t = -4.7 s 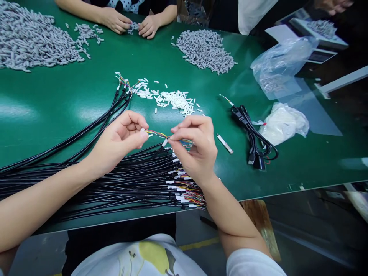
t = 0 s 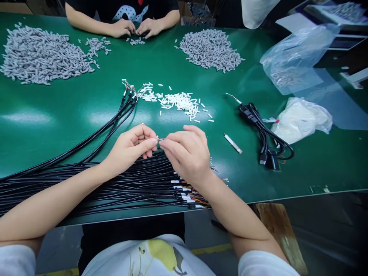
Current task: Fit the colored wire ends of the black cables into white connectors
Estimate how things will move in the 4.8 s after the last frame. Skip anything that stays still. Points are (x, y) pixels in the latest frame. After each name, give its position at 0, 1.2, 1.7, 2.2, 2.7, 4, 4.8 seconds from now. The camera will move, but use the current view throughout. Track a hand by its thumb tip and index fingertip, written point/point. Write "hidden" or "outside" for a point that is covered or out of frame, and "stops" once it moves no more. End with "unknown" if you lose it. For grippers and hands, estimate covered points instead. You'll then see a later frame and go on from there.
black cable with colored wire ends: (161, 140) (161, 144) (165, 142) (166, 141) (160, 144) stops
small white connector: (157, 139) (155, 143) (155, 145) (154, 144) (155, 147) (157, 148) (157, 150)
left hand: (160, 141)/(156, 143) (159, 146)/(159, 143) (160, 146)/(163, 144) (162, 141)/(156, 138) (163, 142)/(154, 141) (166, 145)/(155, 145) (166, 145)/(154, 149)
right hand: (164, 146)/(157, 149) (164, 140)/(164, 144) (168, 143)/(166, 147) (167, 141)/(164, 147) (165, 142)/(162, 148) (163, 144)/(161, 150) (163, 145)/(161, 151)

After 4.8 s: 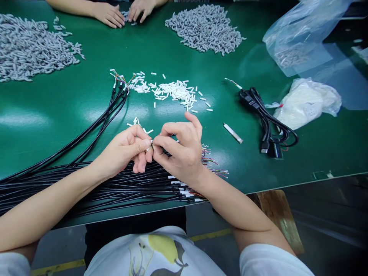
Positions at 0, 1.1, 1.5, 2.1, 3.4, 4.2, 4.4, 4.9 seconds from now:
black cable with colored wire ends: (153, 142) (161, 129) (156, 135) (156, 135) (157, 140) (155, 140) stops
small white connector: (149, 145) (142, 131) (143, 133) (148, 136) (148, 139) stops
left hand: (157, 140)/(146, 145) (142, 127)/(142, 128) (147, 129)/(145, 132) (152, 134)/(148, 135) (153, 140)/(150, 135) (154, 139)/(151, 139) (156, 139)/(151, 141) (156, 138)/(150, 144)
right hand: (156, 139)/(155, 147) (166, 121)/(161, 121) (157, 130)/(165, 128) (158, 129)/(163, 133) (160, 139)/(159, 145) stops

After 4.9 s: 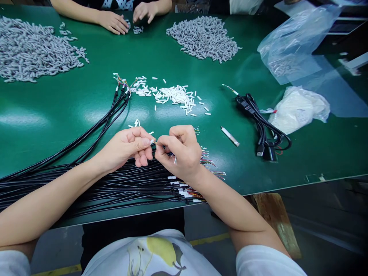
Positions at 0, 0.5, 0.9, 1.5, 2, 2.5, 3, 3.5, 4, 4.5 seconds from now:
black cable with colored wire ends: (156, 143) (156, 144) (161, 132) (160, 130) (158, 146) (159, 129) (167, 141) (160, 137) stops
small white connector: (152, 142) (153, 143) (143, 131) (142, 129) (142, 156) (151, 130) (152, 134) (154, 138) stops
left hand: (157, 139)/(151, 145) (161, 144)/(152, 145) (149, 132)/(145, 131) (147, 130)/(144, 127) (158, 134)/(153, 131) (152, 136)/(148, 140) (152, 134)/(152, 124) (157, 139)/(158, 134) (157, 141)/(154, 135) (159, 141)/(153, 137)
right hand: (162, 140)/(158, 145) (161, 141)/(157, 147) (168, 130)/(160, 128) (166, 126)/(166, 126) (152, 140)/(161, 138) (164, 134)/(161, 139) (160, 139)/(159, 144) (163, 137)/(162, 144) stops

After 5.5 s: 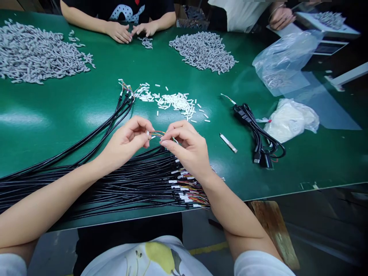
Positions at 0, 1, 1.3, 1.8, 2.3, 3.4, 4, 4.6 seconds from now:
black cable with colored wire ends: (160, 134) (163, 139) (161, 139) (162, 141) (162, 142) (166, 135) (164, 133) (165, 143)
small white connector: (148, 135) (152, 142) (155, 138) (156, 140) (157, 141) (149, 132) (146, 131) (152, 138)
left hand: (152, 136)/(152, 133) (161, 149)/(161, 142) (157, 141)/(154, 145) (158, 143)/(156, 137) (160, 144)/(157, 139) (157, 136)/(153, 127) (154, 133)/(150, 127) (158, 140)/(155, 135)
right hand: (160, 141)/(161, 143) (159, 145)/(160, 147) (160, 145)/(160, 146) (164, 145)/(162, 149) (165, 145)/(163, 149) (167, 137)/(168, 131) (175, 128)/(169, 130) (166, 136)/(163, 136)

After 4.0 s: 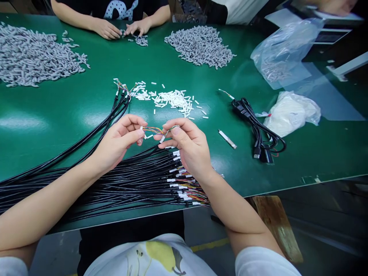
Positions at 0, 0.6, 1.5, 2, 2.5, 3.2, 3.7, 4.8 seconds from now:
black cable with colored wire ends: (159, 132) (160, 142) (159, 139) (159, 140) (158, 141) (160, 133) (157, 140) (160, 140)
small white connector: (141, 130) (147, 137) (151, 138) (152, 141) (151, 142) (145, 132) hidden (153, 139)
left hand: (149, 132)/(145, 126) (153, 139)/(150, 135) (156, 141)/(153, 137) (158, 144)/(152, 138) (159, 144)/(151, 139) (153, 137)/(147, 129) (155, 143)/(152, 144) (159, 142)/(156, 136)
right hand: (169, 126)/(165, 128) (161, 135)/(159, 135) (162, 142)/(161, 148) (162, 142)/(161, 148) (161, 144)/(159, 149) (161, 139)/(161, 135) (159, 145)/(160, 150) (163, 141)/(160, 145)

